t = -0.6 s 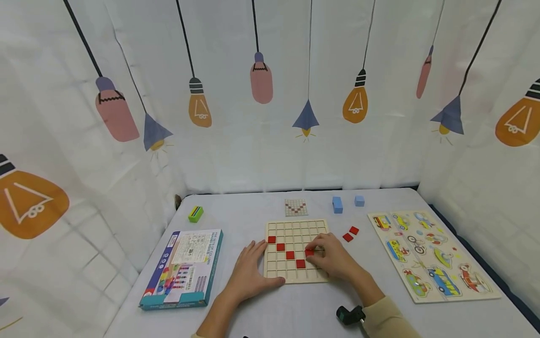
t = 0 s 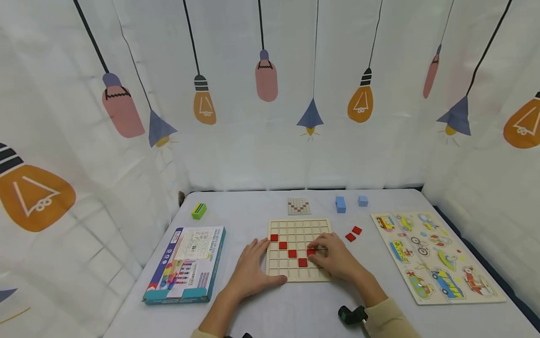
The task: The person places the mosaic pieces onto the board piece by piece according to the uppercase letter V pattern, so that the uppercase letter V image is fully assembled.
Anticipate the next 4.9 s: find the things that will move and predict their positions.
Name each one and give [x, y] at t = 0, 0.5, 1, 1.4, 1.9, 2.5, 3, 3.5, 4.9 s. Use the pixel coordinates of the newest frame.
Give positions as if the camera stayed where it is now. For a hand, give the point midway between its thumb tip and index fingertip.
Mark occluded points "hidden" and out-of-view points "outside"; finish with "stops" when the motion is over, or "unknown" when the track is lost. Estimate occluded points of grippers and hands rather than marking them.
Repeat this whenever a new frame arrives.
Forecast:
red square mosaic tile: [350, 237] [350, 237] [350, 237] [351, 237] [350, 237] [350, 237] [350, 236] [347, 236] [321, 242]
right hand: [300, 256] [308, 248] [324, 239] [334, 237] [342, 238] [342, 239] [342, 239] [337, 238] [310, 245]

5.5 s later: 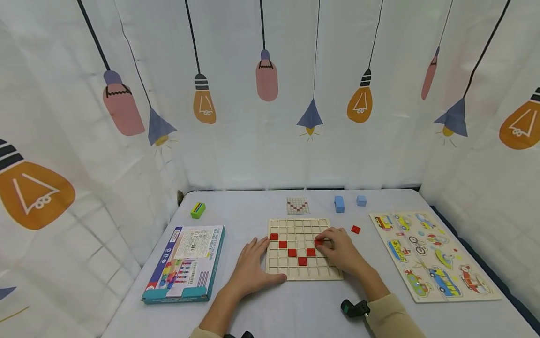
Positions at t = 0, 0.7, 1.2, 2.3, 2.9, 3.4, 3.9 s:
right hand: [308, 246] [309, 244] [325, 233] [347, 231] [346, 231] [345, 231] [334, 231]

